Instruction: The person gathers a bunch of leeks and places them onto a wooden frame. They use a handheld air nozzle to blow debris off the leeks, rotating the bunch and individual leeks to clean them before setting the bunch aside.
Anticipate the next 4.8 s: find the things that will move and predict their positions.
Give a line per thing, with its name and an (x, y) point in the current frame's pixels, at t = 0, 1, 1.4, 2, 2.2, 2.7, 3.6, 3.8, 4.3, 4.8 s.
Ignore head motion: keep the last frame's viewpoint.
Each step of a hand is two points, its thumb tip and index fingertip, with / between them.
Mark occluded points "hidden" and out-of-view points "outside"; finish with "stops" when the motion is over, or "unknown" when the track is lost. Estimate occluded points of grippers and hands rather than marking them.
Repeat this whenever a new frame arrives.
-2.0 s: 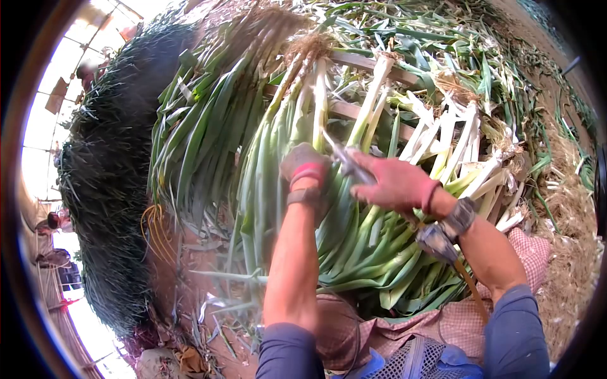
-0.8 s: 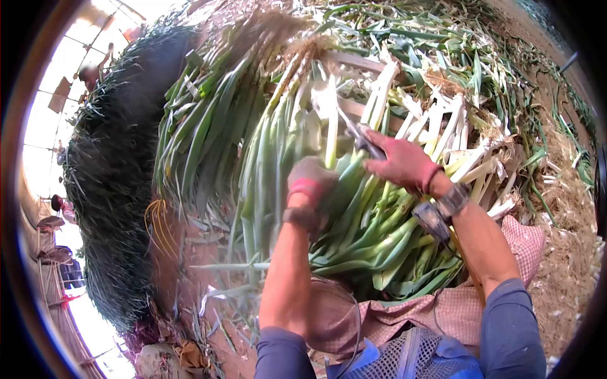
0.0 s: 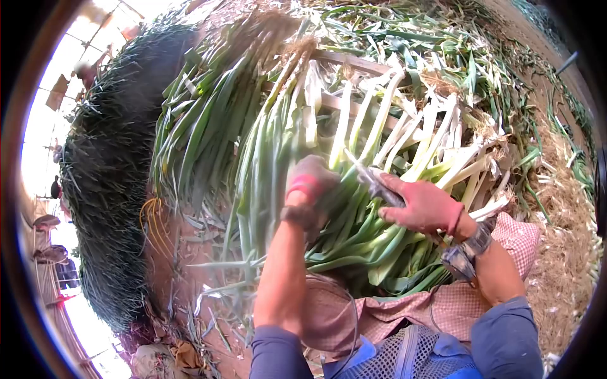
handheld air nozzle: (377, 185) (371, 166) (372, 174) (396, 179) (398, 175) (372, 183) (354, 151) (348, 152) (329, 138) (345, 96)
bunch of leeks with roots: (273, 128) (273, 128) (273, 128) (273, 128) (273, 128) (273, 128) (292, 134) (293, 132) (295, 117) (304, 117)
single leek: (340, 137) (375, 133) (375, 133) (375, 133) (375, 133) (375, 133) hidden hidden hidden hidden
handful of loose leek leaves and skins: (311, 109) (308, 130) (304, 120) (320, 93) (319, 21) hidden hidden hidden hidden hidden
left hand: (335, 174)/(327, 172) (329, 167)/(330, 161) (323, 140)/(301, 130) (317, 97)/(320, 101) (307, 4)/(316, 3) (292, 141)/(280, 139) (322, 169)/(309, 159) (317, 163)/(310, 156) (297, 123)/(290, 121) (308, 131)/(292, 126)
right hand: (385, 207)/(384, 169) (377, 196)/(377, 156) (383, 208)/(382, 164) (410, 211)/(402, 171) (412, 209)/(405, 168) (387, 214)/(381, 173) (359, 184)/(359, 149) (354, 181)/(355, 145) (329, 159)/(339, 129) (342, 111)/(356, 88)

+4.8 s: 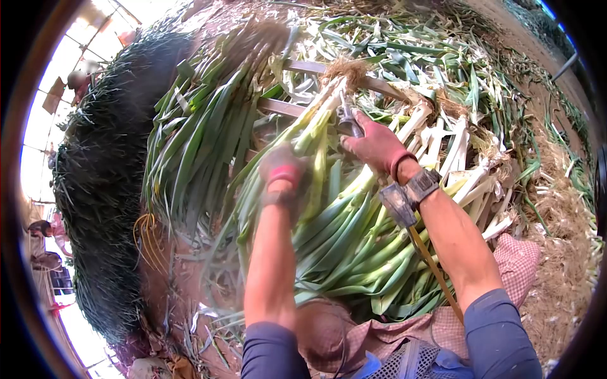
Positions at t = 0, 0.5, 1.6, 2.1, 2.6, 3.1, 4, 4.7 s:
handheld air nozzle: (349, 119) (359, 122) (381, 205) (380, 221) (335, 183) (330, 123) (350, 148) (376, 143)
bunch of leeks with roots: (303, 140) (306, 143) (310, 121) (295, 160) (287, 163) (288, 150) stops
single leek: hidden hidden hidden (342, 160) (308, 162) (306, 146) (334, 160) (360, 161)
left hand: (309, 156)/(291, 150) (302, 173)/(289, 160) (316, 140)/(295, 144) (333, 186)/(325, 181) (306, 189)/(295, 188) (315, 183)/(303, 167) (324, 200)/(324, 195) (328, 207)/(331, 199)
right hand: (347, 137)/(360, 110) (354, 139)/(369, 113) (389, 244)/(389, 195) (391, 246)/(389, 195) (344, 205)/(344, 166) (336, 142)/(337, 114) (356, 171)/(357, 137) (374, 162)/(384, 132)

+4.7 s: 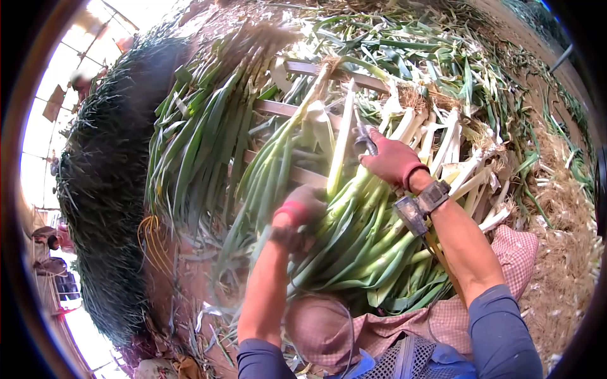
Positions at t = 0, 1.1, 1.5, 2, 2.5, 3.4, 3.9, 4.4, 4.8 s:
handheld air nozzle: (366, 138) (326, 163) (330, 114) (341, 157) (395, 204) (556, 205) (544, 231) hidden hidden
bunch of leeks with roots: (280, 147) (296, 152) (301, 151) (303, 153) (330, 147) (370, 161) (370, 159) (345, 165) (322, 173)
single leek: (340, 153) (312, 144) (312, 144) (312, 144) (343, 128) hidden hidden hidden hidden
left hand: (322, 203)/(325, 195) (297, 166)/(286, 157) (300, 168)/(294, 162) (302, 179)/(294, 163) (350, 161)/(338, 151) (377, 179)/(357, 156) (371, 176)/(355, 153) (346, 180)/(329, 162) (320, 192)/(313, 169)
right hand: (363, 157)/(373, 127) (327, 185)/(335, 154) (331, 131)/(338, 103) (344, 176)/(347, 148) (400, 236)/(404, 192) (546, 231)/(560, 194) (535, 238)/(544, 222) (383, 188)/(374, 179) (328, 178)/(329, 176)

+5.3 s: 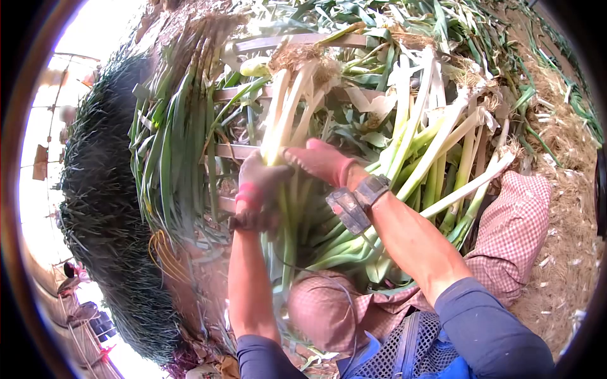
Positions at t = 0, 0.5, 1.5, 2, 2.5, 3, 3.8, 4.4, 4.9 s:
bunch of leeks with roots: (278, 152) (281, 155) outside (379, 359) (359, 318) (378, 305) (370, 296) (323, 312) (324, 314)
stripped outer leek leaf: hidden hidden hidden (212, 278) (262, 300) (359, 256) (397, 218) (487, 208) hidden
left hand: (287, 166)/(276, 154) (288, 170)/(279, 152) outside (382, 347)/(350, 337) (383, 343)/(357, 329) (381, 331)/(355, 315) (363, 319)/(336, 308) (342, 335)/(315, 316) (347, 338)/(322, 324)
right hand: (283, 148)/(299, 155) (289, 139)/(282, 142) outside outside/(387, 371) (571, 255)/(513, 193) (475, 36)/(454, 50) (476, 190)/(466, 168) (533, 212)/(527, 197) (415, 248)/(421, 207)

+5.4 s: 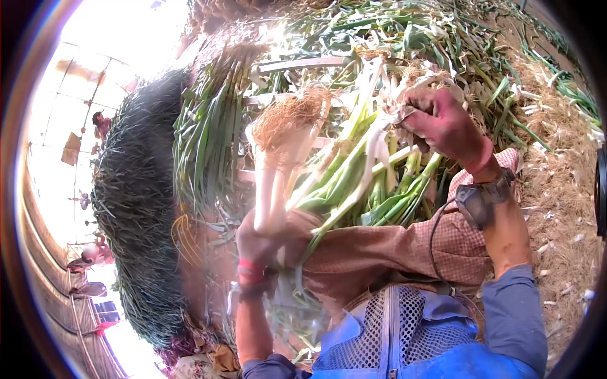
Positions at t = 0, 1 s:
bunch of leeks with roots: (273, 199) (281, 209)
left hand: (291, 226)/(275, 209) (291, 232)/(275, 195)
right hand: (404, 114)/(404, 114) (339, 111)/(330, 118)

